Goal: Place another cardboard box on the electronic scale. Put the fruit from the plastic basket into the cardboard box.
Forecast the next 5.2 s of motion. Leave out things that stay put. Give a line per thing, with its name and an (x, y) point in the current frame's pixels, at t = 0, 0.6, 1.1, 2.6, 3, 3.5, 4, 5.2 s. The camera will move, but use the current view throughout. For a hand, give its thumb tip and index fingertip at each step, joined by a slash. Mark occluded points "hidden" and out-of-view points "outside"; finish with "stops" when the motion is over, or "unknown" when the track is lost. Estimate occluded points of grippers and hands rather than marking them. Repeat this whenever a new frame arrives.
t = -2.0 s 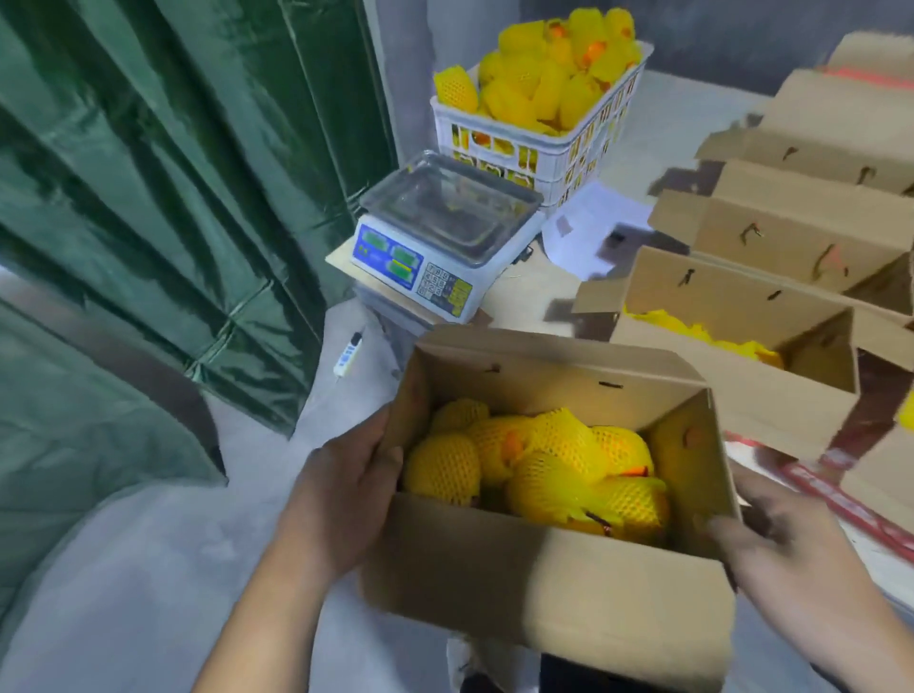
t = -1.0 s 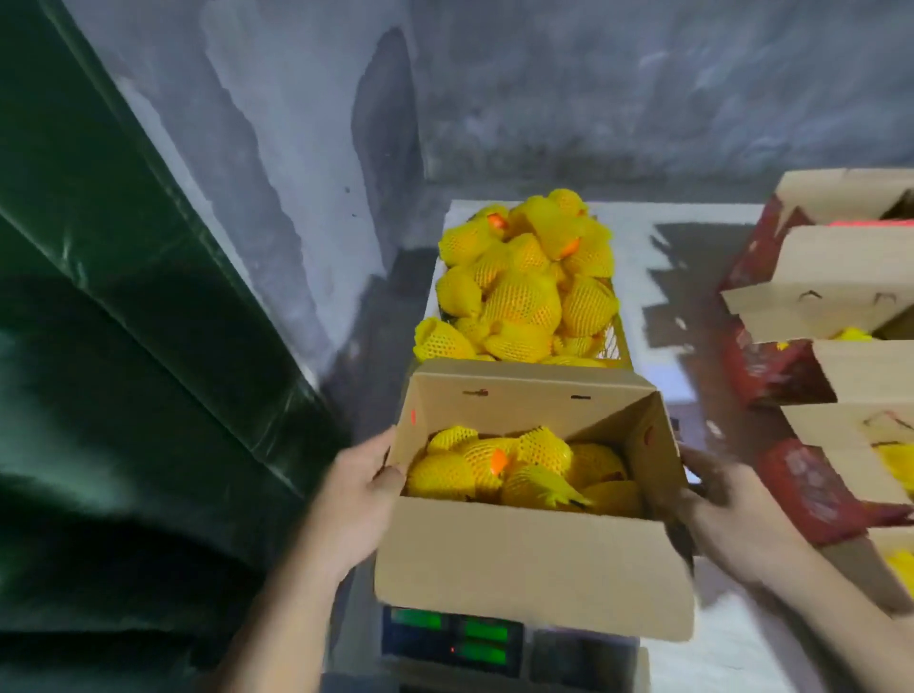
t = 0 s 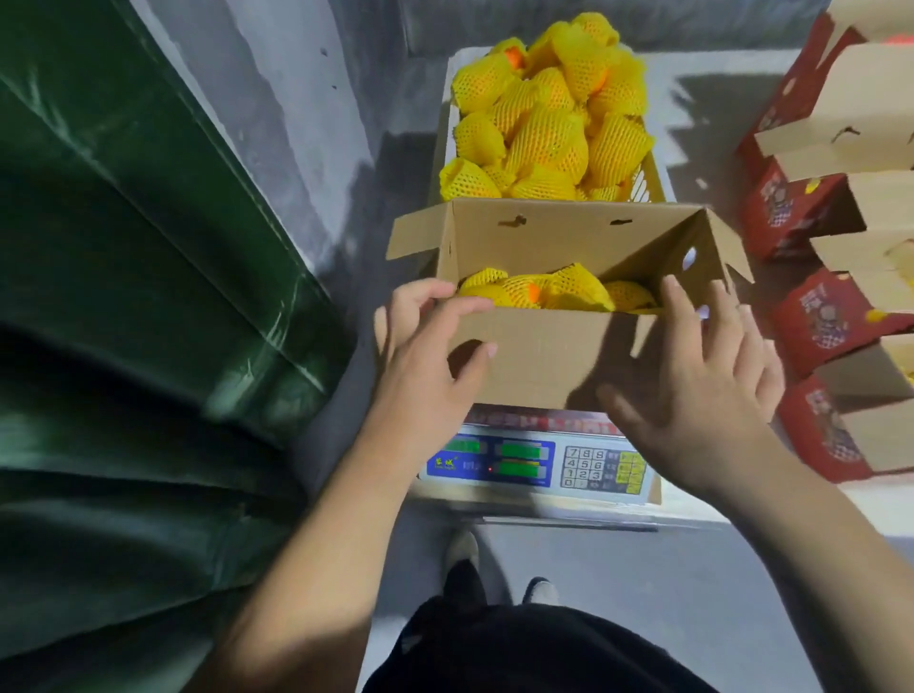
fruit in yellow foam net: (618, 149) (618, 149) (618, 149) (608, 147) (572, 67) (518, 90) (544, 211) hidden
fruit in yellow foam net: (548, 143) (548, 143) (548, 143) (548, 143) (547, 138) (546, 132) (580, 86) (532, 276)
left hand: (489, 348)/(486, 305) (401, 420)/(417, 409) (411, 418)/(427, 418) (565, 142)/(571, 136) (609, 43)/(547, 35) (561, 85)/(495, 43) (587, 217)/(541, 158) (531, 324)/(478, 236)
right hand: (599, 385)/(673, 280) (554, 465)/(532, 413) (532, 459)/(521, 416) (607, 168)/(595, 131) (563, 48)/(553, 66) (535, 167)/(544, 124) (551, 111)/(588, 69) (563, 221)/(528, 236)

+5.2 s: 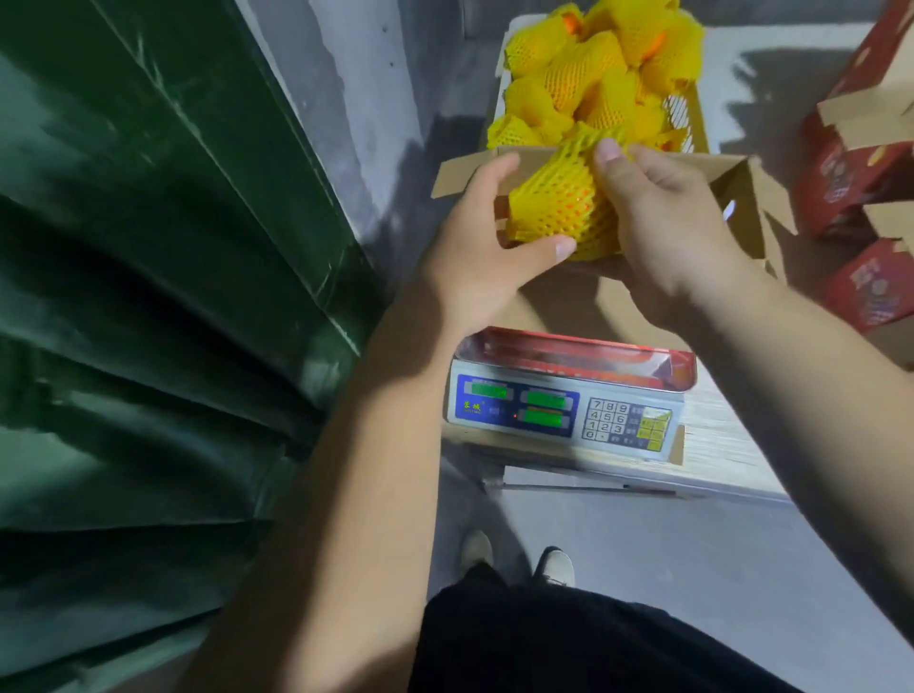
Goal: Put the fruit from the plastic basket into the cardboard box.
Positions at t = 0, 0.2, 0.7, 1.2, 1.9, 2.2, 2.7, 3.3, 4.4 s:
fruit in yellow foam net: (568, 203) (557, 212) (525, 236) (553, 211) (678, 204) stops
fruit in yellow foam net: (514, 134) (514, 134) (514, 134) (514, 134) (514, 134) (514, 134) (513, 132) (560, 52) (561, 128)
left hand: (565, 242)/(521, 167) (557, 264)/(528, 191) (546, 283)/(528, 212) (553, 233)/(537, 176) (614, 148)/(618, 129) (586, 113)/(594, 100) (530, 145)/(534, 135) (558, 53)/(513, 54) (496, 207)/(496, 138)
right hand: (601, 144)/(567, 159) (589, 151)/(563, 172) (512, 170)/(555, 223) (565, 123)/(595, 187) (646, 169)/(652, 150) (631, 111)/(628, 97) (520, 175)/(521, 151) (576, 65)/(583, 1) (492, 166)/(563, 134)

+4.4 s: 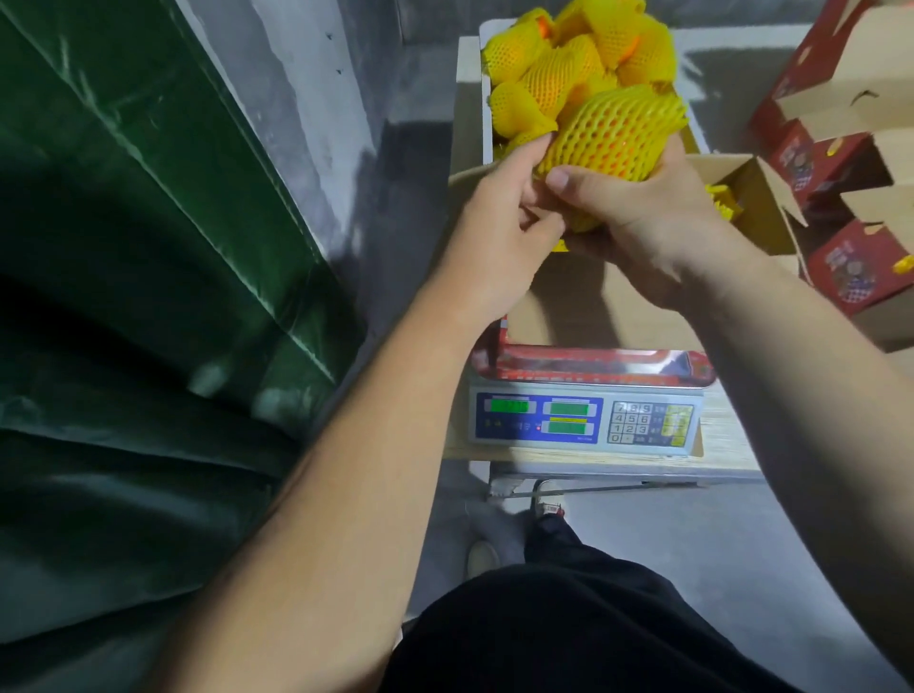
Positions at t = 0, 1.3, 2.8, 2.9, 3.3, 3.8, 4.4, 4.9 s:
fruit in yellow foam net: (611, 140) (574, 224) (554, 210) stops
fruit in yellow foam net: (601, 105) (601, 105) (571, 105) (561, 103) (554, 102) (561, 81) (555, 76) (597, 214)
fruit in yellow foam net: hidden hidden (662, 62) (662, 62) (662, 62) (640, 96) (621, 124) (694, 56)
left hand: (545, 225)/(537, 152) (559, 239)/(564, 204) (607, 123)/(566, 68) (599, 106)/(554, 52) (597, 111)/(559, 79) (600, 75)/(558, 44) (599, 87)/(545, 41) (605, 231)/(597, 152)
right hand: (543, 183)/(600, 144) (565, 253)/(569, 202) (572, 83)/(564, 109) (572, 70)/(578, 105) (563, 88)/(575, 139) (613, 65)/(599, 44) (600, 176)/(602, 134) (684, 55)/(689, 24)

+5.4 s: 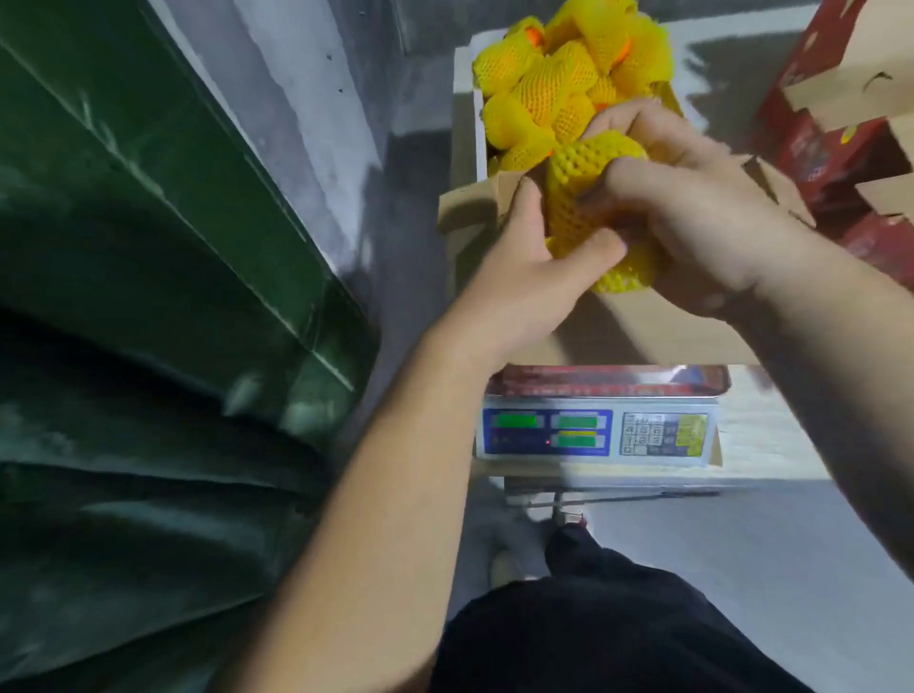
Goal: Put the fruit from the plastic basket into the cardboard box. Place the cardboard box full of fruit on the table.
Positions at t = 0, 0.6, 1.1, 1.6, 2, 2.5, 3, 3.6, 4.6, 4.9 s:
open cardboard fruit box: (628, 272) (628, 272) (628, 272) (628, 272) (628, 272) (628, 272) (628, 272) (633, 258) (866, 398) outside
fruit in yellow foam net: (600, 207) (601, 285) (595, 282) (581, 297) (683, 230) outside outside stops
left hand: (605, 234)/(582, 177) (627, 301)/(607, 228) (621, 258)/(602, 221) (542, 204)/(580, 194) (536, 240)/(542, 213) (533, 263)/(547, 250) (543, 277)/(558, 264) (518, 217)/(471, 189) (706, 292)/(764, 257) outside
right hand: (582, 196)/(585, 150) (588, 202)/(606, 226) (596, 186)/(581, 218) (546, 228)/(501, 246) (619, 261)/(650, 240) (574, 289)/(578, 238) (585, 300)/(584, 254) (730, 215)/(788, 155) outside outside

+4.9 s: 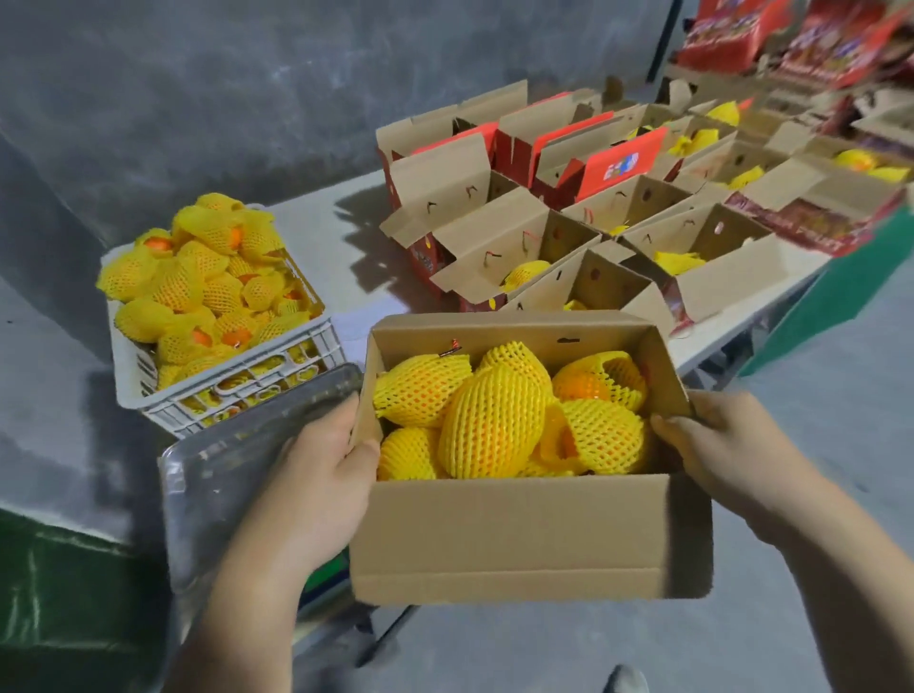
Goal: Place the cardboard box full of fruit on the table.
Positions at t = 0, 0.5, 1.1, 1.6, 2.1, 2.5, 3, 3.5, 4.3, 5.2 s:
open cardboard fruit box: (526, 450) outside outside (900, 190) (849, 194) (859, 176) (867, 155) stops
open cardboard fruit box with red cord handles: (731, 179) (731, 179) (731, 179) (731, 179) (731, 179) (731, 179) (731, 179) (717, 179) (706, 188) (829, 70)
left hand: (373, 429)/(404, 393) (756, 315)/(787, 279) (862, 194)/(870, 180) (808, 173)/(807, 170) (769, 176)/(757, 173) (772, 165)/(764, 165) (741, 177)/(724, 176) (719, 188)/(688, 178) (693, 200)/(680, 203) (801, 60)/(820, 29)
right hand: (655, 414)/(646, 441) outside outside outside (913, 214)/(903, 233) (882, 223)/(870, 233) outside/(909, 212) (807, 144)/(793, 152) (748, 158)/(734, 151) (856, 16)/(856, 28)

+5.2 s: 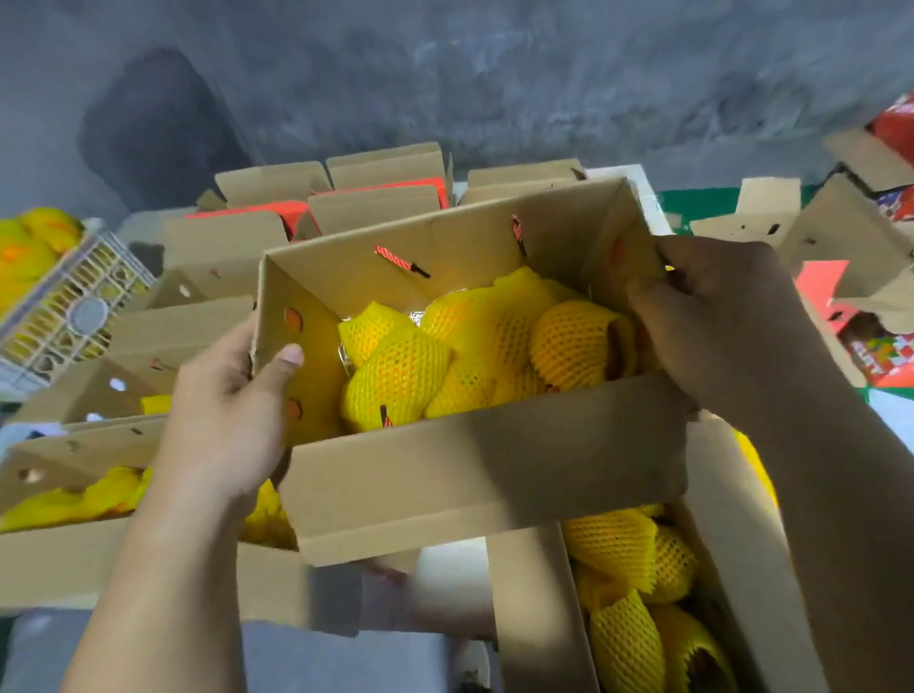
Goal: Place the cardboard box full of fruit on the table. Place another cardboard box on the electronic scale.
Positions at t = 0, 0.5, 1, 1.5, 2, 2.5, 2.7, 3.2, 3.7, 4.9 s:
open cardboard fruit box with red cord handles: (468, 364) (99, 602) outside outside outside outside outside outside outside outside
left hand: (294, 337)/(312, 297) outside outside outside outside outside outside outside outside outside
right hand: (641, 262)/(636, 290) (227, 461)/(219, 475) outside outside outside outside outside outside outside outside

